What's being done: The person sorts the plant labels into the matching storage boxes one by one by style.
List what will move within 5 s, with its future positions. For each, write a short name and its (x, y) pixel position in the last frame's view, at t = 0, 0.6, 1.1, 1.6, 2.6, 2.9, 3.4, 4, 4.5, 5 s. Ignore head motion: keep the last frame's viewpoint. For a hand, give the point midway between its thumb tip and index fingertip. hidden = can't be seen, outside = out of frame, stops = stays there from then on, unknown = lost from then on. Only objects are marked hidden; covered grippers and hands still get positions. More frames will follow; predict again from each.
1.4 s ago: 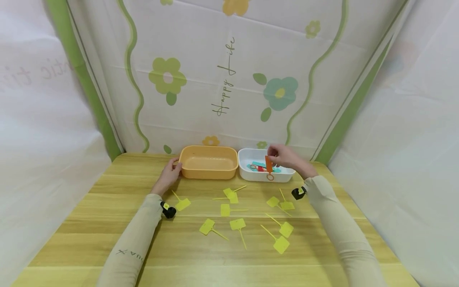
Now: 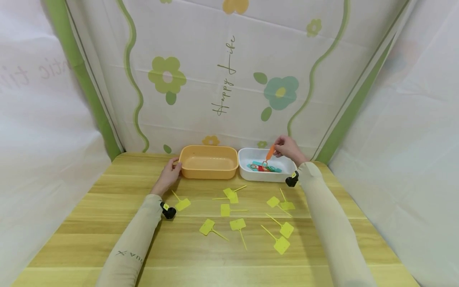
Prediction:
orange plant label with ring: (270, 154) (274, 166) stops
left hand: (178, 160) (178, 160) (178, 160) (178, 161) (183, 175) (181, 180) (185, 196) (183, 206) (183, 206) (184, 202)
right hand: (276, 146) (282, 149) (287, 153) (292, 159) (296, 166) stops

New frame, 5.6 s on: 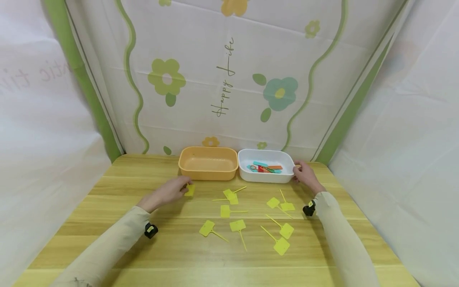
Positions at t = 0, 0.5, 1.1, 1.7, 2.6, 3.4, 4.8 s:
yellow T-shaped plant label: (189, 190) (200, 172) (208, 161) (209, 162) (211, 167) stops
left hand: (189, 188) (199, 172) (207, 159) (207, 160) (213, 158) (232, 185) (234, 194)

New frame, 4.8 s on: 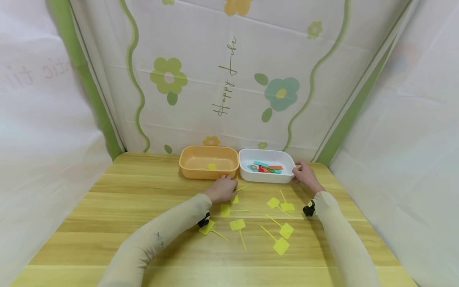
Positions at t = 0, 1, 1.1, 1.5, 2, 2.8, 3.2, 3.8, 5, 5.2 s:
yellow T-shaped plant label: (235, 191) (237, 188) (237, 187) (232, 190) (223, 174) (200, 162) (199, 162) (202, 165) stops
left hand: (235, 193) (234, 190) (234, 189) (236, 184) (227, 170) (197, 158) (196, 162) (203, 160) (229, 186) (233, 188)

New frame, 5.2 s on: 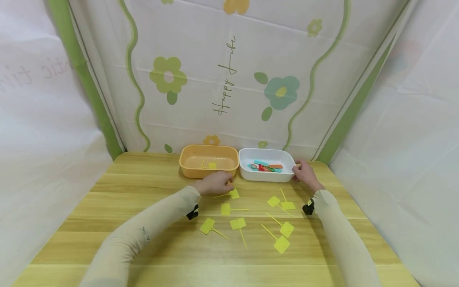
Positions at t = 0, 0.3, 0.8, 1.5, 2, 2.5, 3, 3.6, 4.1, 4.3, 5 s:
yellow T-shaped plant label: (234, 194) (234, 194) (235, 193) (234, 192) (233, 187) (231, 172) (226, 158) (222, 156) (224, 155) (225, 155) hidden
left hand: (233, 187) (235, 191) (234, 195) (235, 195) (234, 187) (232, 173) (223, 157) (221, 155) (221, 155) (223, 154) (228, 156)

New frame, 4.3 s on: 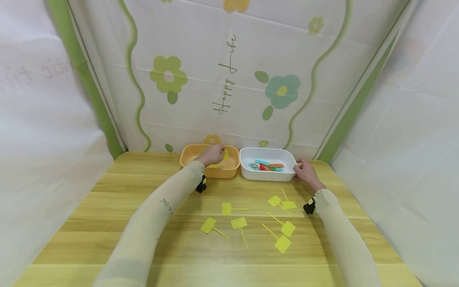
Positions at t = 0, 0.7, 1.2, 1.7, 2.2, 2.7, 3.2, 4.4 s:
left hand: (224, 153) (229, 155) (233, 161) (234, 175) (235, 188) (245, 203) (248, 210) (242, 201)

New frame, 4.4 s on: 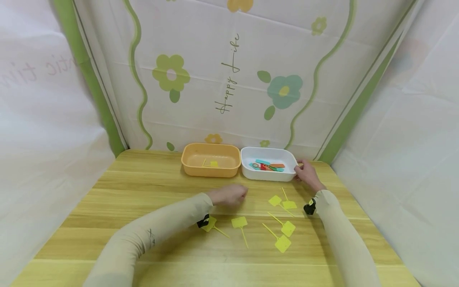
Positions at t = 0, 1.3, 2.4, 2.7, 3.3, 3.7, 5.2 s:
left hand: (243, 200) (218, 161) (209, 154) (208, 156) (211, 155) (216, 161) (219, 208)

